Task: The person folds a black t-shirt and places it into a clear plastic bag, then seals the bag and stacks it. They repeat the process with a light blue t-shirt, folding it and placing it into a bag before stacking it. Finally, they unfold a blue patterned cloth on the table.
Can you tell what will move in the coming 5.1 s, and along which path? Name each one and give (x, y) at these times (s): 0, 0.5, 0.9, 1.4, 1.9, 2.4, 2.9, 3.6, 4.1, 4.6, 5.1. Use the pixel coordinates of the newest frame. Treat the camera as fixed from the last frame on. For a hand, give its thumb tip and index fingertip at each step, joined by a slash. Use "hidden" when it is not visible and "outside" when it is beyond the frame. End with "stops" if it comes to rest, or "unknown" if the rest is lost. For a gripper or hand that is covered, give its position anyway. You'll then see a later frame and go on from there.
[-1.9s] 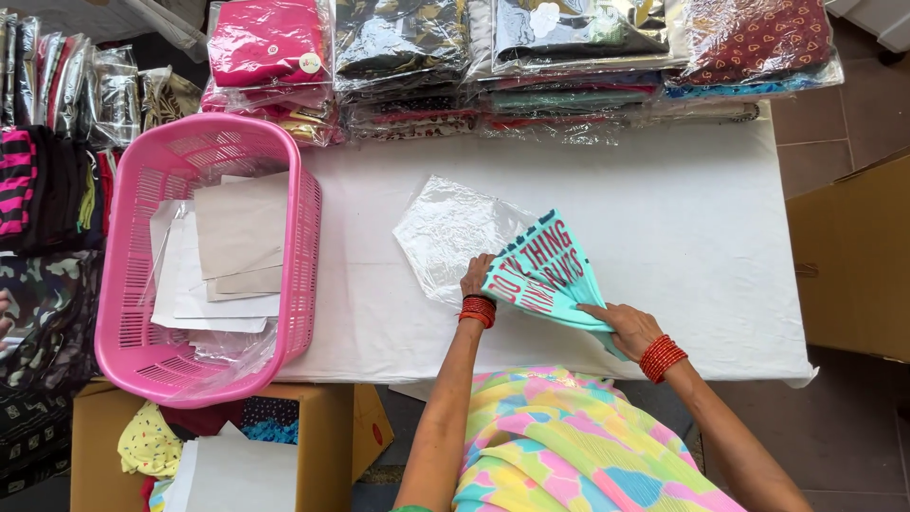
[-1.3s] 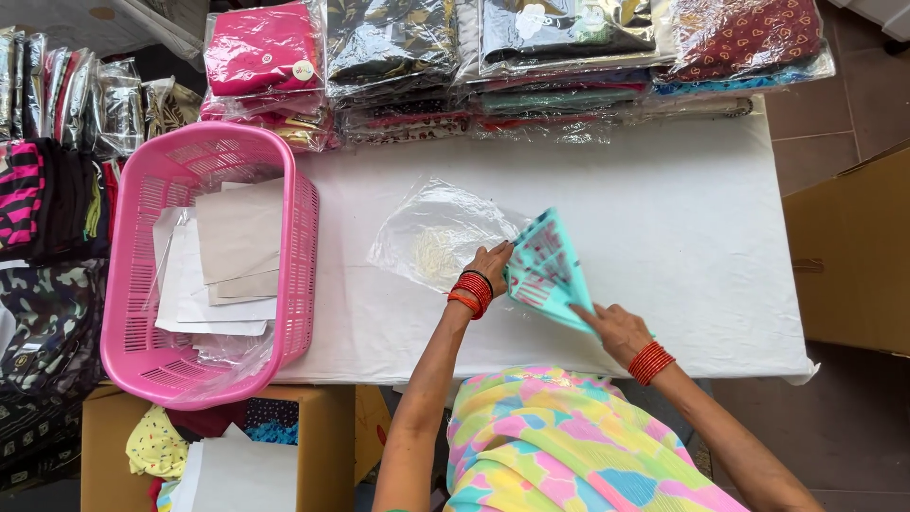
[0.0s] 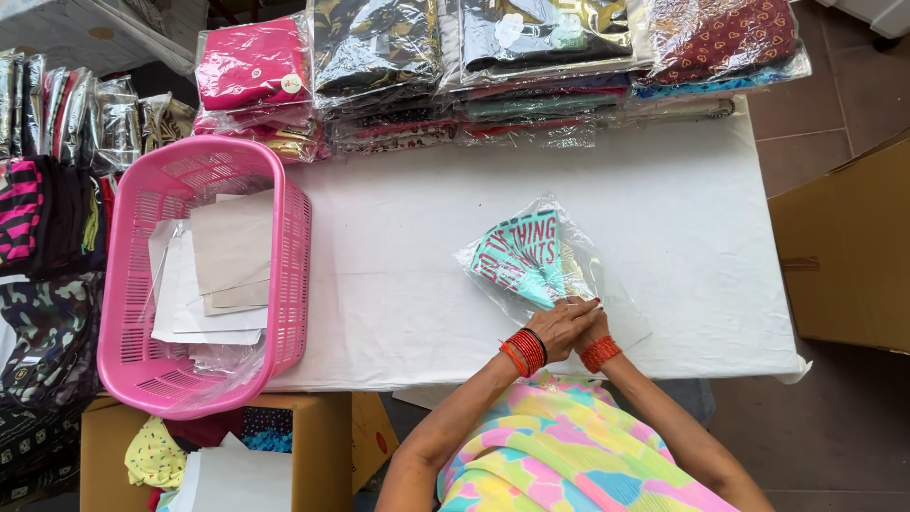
light blue printed t-shirt: (529, 263) (532, 265) (544, 265) (550, 257) (547, 255) (546, 261) (533, 262) (531, 256) (531, 262) (537, 268) (531, 246)
clear plastic bag: (540, 270) (536, 267) (547, 268) (553, 260) (549, 258) (549, 263) (536, 265) (533, 259) (534, 267) (540, 271) (533, 251)
left hand: (566, 335)/(599, 306) (551, 332)/(575, 310) (552, 338)/(569, 316) (575, 332)/(586, 320) (580, 330)/(593, 318) (468, 266)/(455, 256) (497, 276)/(484, 245) (510, 302)/(485, 245) (551, 349)/(560, 309) (551, 369)/(556, 353) (505, 323)/(516, 314)
right hand: (564, 320)/(562, 304) (571, 311)/(574, 272) (604, 283)/(602, 255) (568, 311)/(563, 273) (524, 291)/(517, 262) (499, 289)/(481, 262) (504, 262)/(491, 245) (580, 280)/(589, 248) (559, 364)/(551, 345) (620, 277)/(626, 256) (603, 299)/(599, 288)

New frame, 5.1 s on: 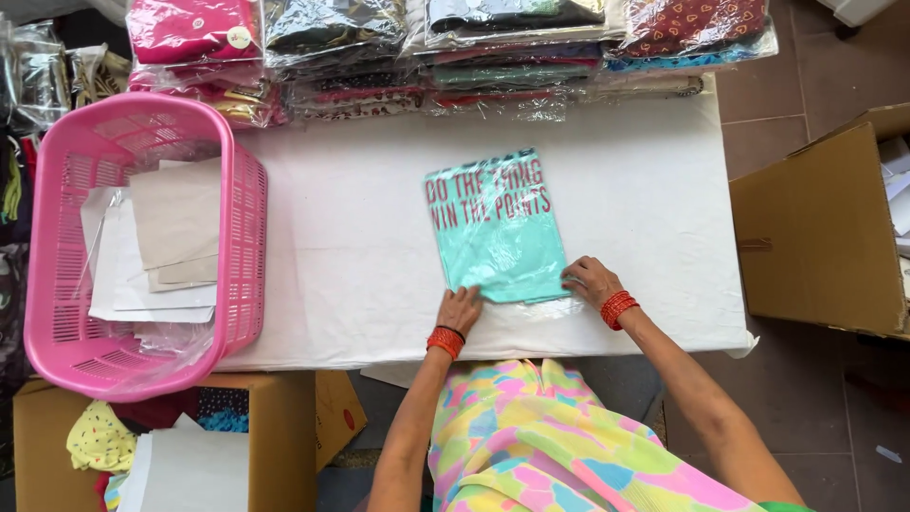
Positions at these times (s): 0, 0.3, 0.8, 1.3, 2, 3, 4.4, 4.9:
left hand: (468, 307)/(479, 298) (461, 302)/(473, 289) (454, 284)/(459, 280) (443, 292)/(450, 287) (432, 311)/(454, 297) (457, 317)/(462, 326) (430, 306)/(422, 291) (423, 311)/(432, 300)
right hand: (565, 284)/(562, 274) (541, 282)/(541, 271) (550, 276)/(546, 271) (551, 282)/(549, 276) (564, 301)/(547, 287) (544, 291)/(540, 285) (556, 303)/(547, 285) (543, 308)/(538, 299)

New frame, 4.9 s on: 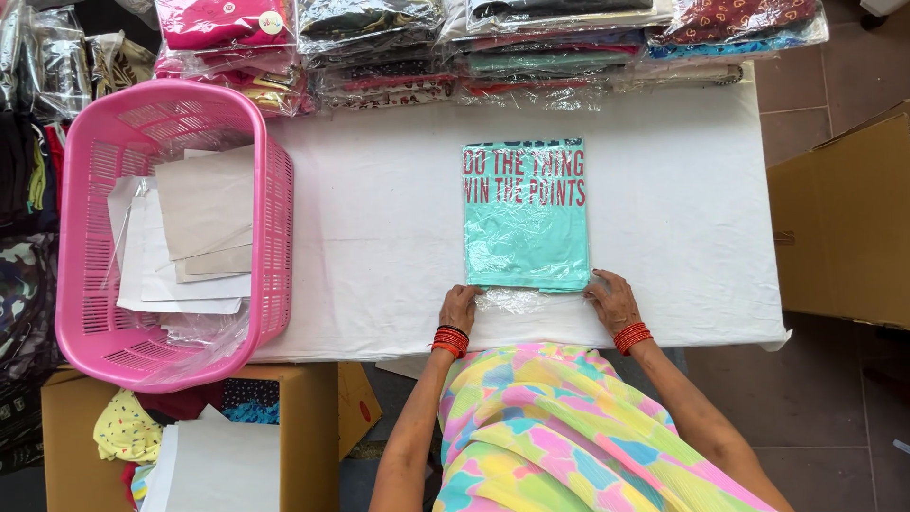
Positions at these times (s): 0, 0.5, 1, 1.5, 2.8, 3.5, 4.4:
light blue printed t-shirt: (526, 216) (526, 218) (525, 221) (522, 220) (524, 222) (528, 243) (553, 198)
clear plastic bag: (526, 223) (526, 221) (525, 221) (522, 220) (524, 222) (528, 243) (553, 201)
left hand: (468, 303)/(477, 292) (472, 306)/(471, 305) (476, 299)/(471, 296) (476, 284)/(470, 280) (530, 297)/(528, 290) (531, 269)/(519, 263) (547, 141)/(552, 148)
right hand: (591, 298)/(587, 289) (598, 297)/(596, 294) (596, 294)/(590, 281) (587, 284)/(595, 288) (581, 291)/(568, 271) (567, 252)/(551, 248) (595, 247)/(560, 228)

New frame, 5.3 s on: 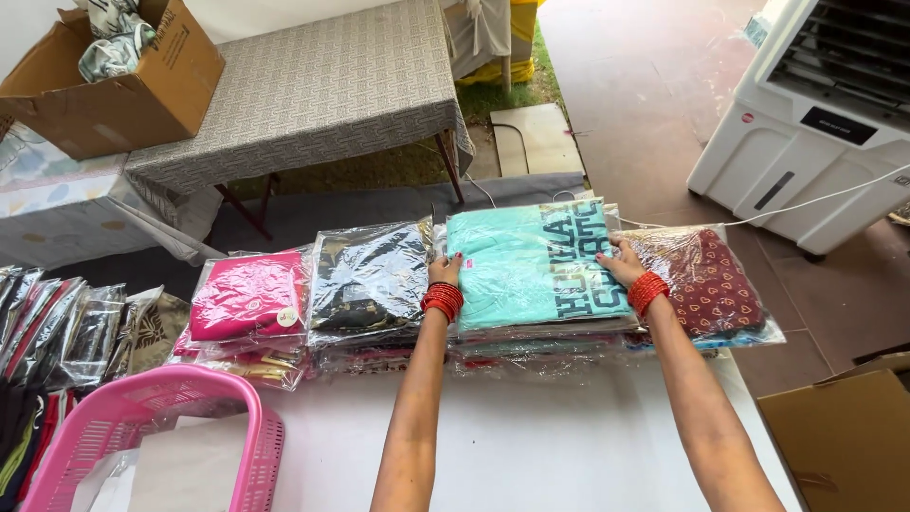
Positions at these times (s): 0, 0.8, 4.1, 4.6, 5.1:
left hand: (459, 251)/(457, 261) (503, 237)/(489, 215) unknown
right hand: (595, 254)/(605, 235) (563, 234)/(567, 208) outside outside outside

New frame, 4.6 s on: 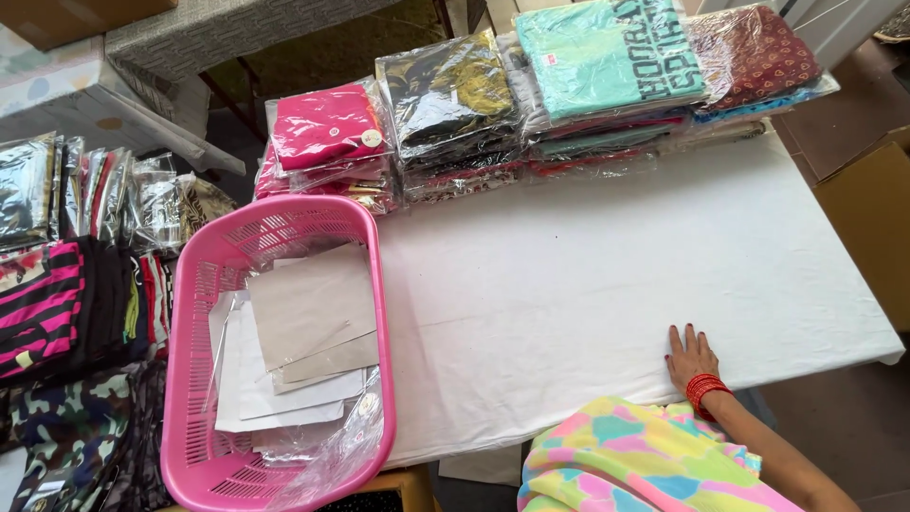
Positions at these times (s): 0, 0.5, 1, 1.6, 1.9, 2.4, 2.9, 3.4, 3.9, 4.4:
blue patterned cloth: hidden hidden outside (620, 246) (695, 194) (691, 247) (622, 307) (617, 308) (643, 296) (766, 316)
right hand: (668, 356)/(673, 326) (670, 360)/(675, 330) (675, 352)/(675, 323) (606, 378)/(578, 323) (709, 206)/(664, 204) (805, 191)/(783, 191) (720, 301)/(714, 291) (652, 282)/(659, 255) (701, 266)/(698, 256) outside/(906, 337)

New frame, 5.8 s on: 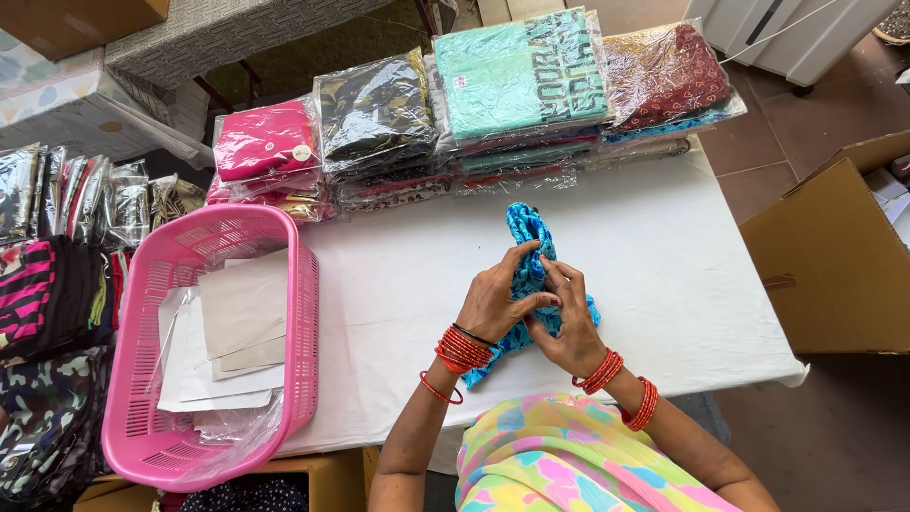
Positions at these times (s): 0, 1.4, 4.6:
blue patterned cloth: (532, 284) (579, 317) (514, 142)
left hand: (557, 300)/(536, 241) (551, 266)/(616, 254) unknown
right hand: (531, 321)/(544, 258) (600, 269)/(605, 249) (700, 214)/(700, 210)

